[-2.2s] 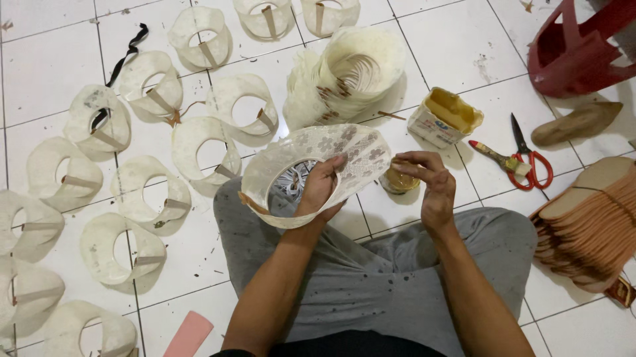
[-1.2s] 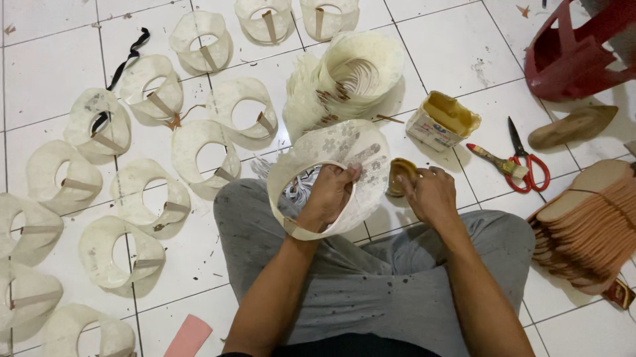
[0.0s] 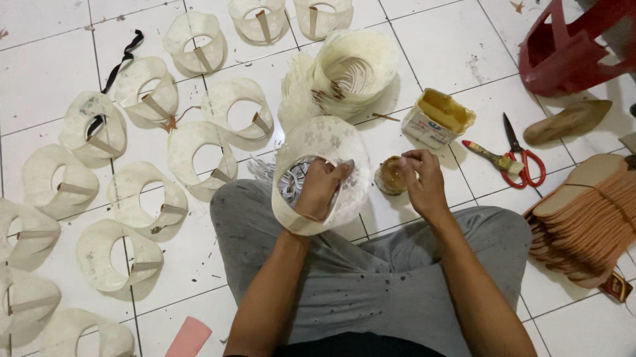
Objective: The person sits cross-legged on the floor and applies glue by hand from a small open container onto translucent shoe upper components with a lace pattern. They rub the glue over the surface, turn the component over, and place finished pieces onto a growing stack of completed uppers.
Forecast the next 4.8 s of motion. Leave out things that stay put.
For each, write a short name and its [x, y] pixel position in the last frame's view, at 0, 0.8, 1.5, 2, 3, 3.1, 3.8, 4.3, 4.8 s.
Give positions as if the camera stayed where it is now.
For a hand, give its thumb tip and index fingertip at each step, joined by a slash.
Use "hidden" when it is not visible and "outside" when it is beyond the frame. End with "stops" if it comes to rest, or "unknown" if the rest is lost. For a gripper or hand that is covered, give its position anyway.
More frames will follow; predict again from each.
translucent lace shoe upper: [322, 173] [338, 176] [326, 172] [320, 171] [335, 154] [309, 124] [219, 75] [221, 91] [231, 98]
left hand: [347, 167]/[350, 169] [364, 167]/[371, 170] [347, 158]/[344, 174] [337, 155]/[337, 170] [317, 135]/[319, 113] [292, 113]/[296, 97] [219, 62]/[216, 38] [224, 71]/[220, 50] [242, 84]/[240, 64]
right hand: [403, 161]/[394, 162] [434, 156]/[385, 151] [406, 191]/[368, 174] [405, 211]/[369, 188] [452, 190]/[425, 177] [454, 190]/[428, 176] [442, 189]/[428, 175] [436, 190]/[426, 179] [436, 191]/[426, 179]

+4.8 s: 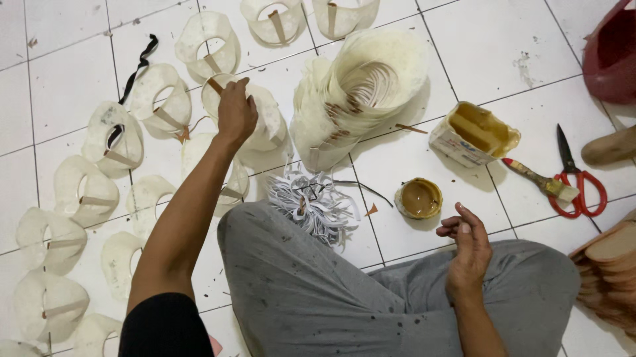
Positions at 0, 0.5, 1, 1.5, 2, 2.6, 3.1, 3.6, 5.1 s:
translucent lace shoe upper: hidden [380, 66] [397, 28] [455, 182] [392, 209] [353, 184] [353, 192] [360, 206] [376, 186]
left hand: [252, 94]/[250, 73] [374, 105]/[368, 100] [384, 30]/[386, 28] [367, 173]/[404, 190] [379, 195]/[388, 192] [369, 189]/[376, 193] [375, 193]/[384, 199] [357, 188]/[366, 186] [382, 198]/[373, 216]
right hand: [465, 223]/[455, 206] [460, 226]/[456, 208] [456, 226]/[455, 206] [512, 217]/[582, 192] [473, 192]/[481, 157] [425, 206]/[432, 208] [455, 224]/[393, 200] [462, 265]/[400, 238] [433, 222]/[404, 204]

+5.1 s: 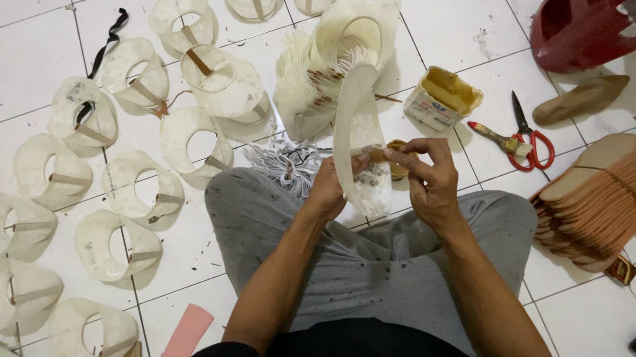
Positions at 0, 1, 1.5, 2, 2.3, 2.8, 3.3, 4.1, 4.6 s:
translucent lace shoe upper: [360, 144] [349, 171] [348, 153] [318, 134] [325, 138] [344, 179] [335, 187] [339, 193] [332, 187]
left hand: [365, 155]/[358, 173] [358, 150]/[364, 151] [363, 158]/[370, 155] [356, 153]/[367, 145] [357, 154]/[370, 145] [343, 145]/[347, 136] [354, 151]/[359, 143] [340, 148]/[342, 137] [325, 149]/[325, 139]
right hand: [413, 168]/[388, 148] [387, 167]/[394, 160] [449, 148]/[398, 140] [427, 169]/[386, 155] [418, 170]/[381, 154] [387, 167]/[392, 163] [446, 166]/[394, 155] [430, 196]/[382, 176] [428, 206]/[384, 191]

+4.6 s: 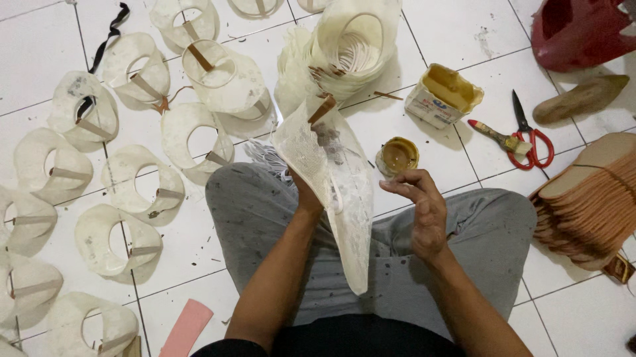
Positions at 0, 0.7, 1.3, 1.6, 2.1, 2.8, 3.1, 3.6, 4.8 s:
translucent lace shoe upper: [333, 183] [349, 169] [342, 153] [356, 182] [337, 166] [340, 175] [334, 170] [327, 166] [331, 157]
left hand: [326, 146]/[326, 135] [345, 142]/[351, 145] [342, 141]/[343, 142] [346, 143]/[351, 136] [355, 146]/[364, 154] [363, 153]/[374, 158] [357, 146]/[368, 152] [344, 140]/[363, 142] [356, 152]/[348, 161]
right hand: [429, 201]/[385, 186] [407, 175]/[380, 153] [406, 128]/[403, 108] [384, 174]/[417, 120] [389, 166]/[392, 158] [442, 135]/[383, 136] [461, 152]/[397, 154] [446, 164]/[392, 151] [445, 140]/[412, 155]

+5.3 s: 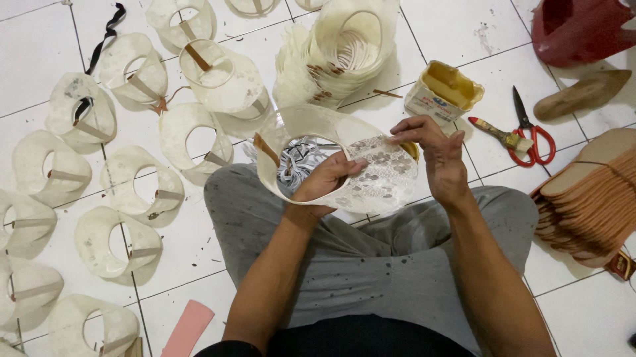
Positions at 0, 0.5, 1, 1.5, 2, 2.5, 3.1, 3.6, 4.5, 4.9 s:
translucent lace shoe upper: [338, 161] [323, 154] [332, 156] [315, 156] [315, 165] [324, 167] [318, 166] [313, 164] [319, 179] [336, 173]
left hand: [358, 164]/[371, 156] [344, 149]/[361, 139] [353, 156]/[370, 149] [337, 145]/[349, 133] [333, 137]/[339, 129] [347, 151]/[355, 134] [345, 148]/[351, 126] [340, 145]/[338, 122] [360, 156]/[369, 154] [370, 156]/[365, 174]
right hand: [466, 133]/[392, 145] [464, 152]/[402, 149] [456, 147]/[392, 143] [453, 162]/[396, 153] [417, 153]/[396, 153] [406, 155]/[409, 168] [456, 158]/[394, 155] [438, 181]/[390, 155] [404, 164]/[410, 165] [426, 149]/[407, 154]

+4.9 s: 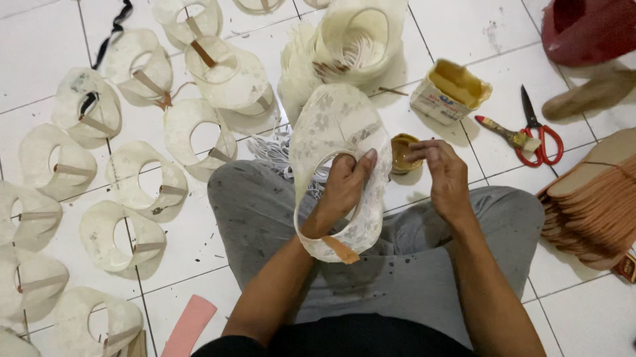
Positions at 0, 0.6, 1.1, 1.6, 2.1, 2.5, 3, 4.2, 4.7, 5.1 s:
translucent lace shoe upper: [340, 171] [338, 172] [338, 172] [334, 169] [339, 157] [353, 153] [193, 108] [182, 124] [195, 118] [195, 118]
translucent lace shoe upper: [363, 28] [363, 28] [363, 28] [363, 28] [363, 28] [363, 28] [363, 28] [363, 28] [367, 13] [453, 42]
left hand: [375, 154]/[369, 172] [377, 159]/[383, 159] [368, 150]/[357, 176] [359, 147]/[352, 173] [340, 138]/[341, 142] [320, 126]/[354, 135] [193, 80]/[185, 51] [207, 98]/[200, 79] [356, 73]/[361, 62] [408, 58]/[412, 67]
right hand: [432, 148]/[412, 153] [452, 155]/[392, 144] [423, 182]/[386, 160] [410, 195]/[381, 171] [371, 218]/[436, 154] [407, 194]/[468, 124] [413, 171]/[457, 132] [414, 173]/[443, 141] [414, 174]/[443, 143] [450, 162]/[490, 145]

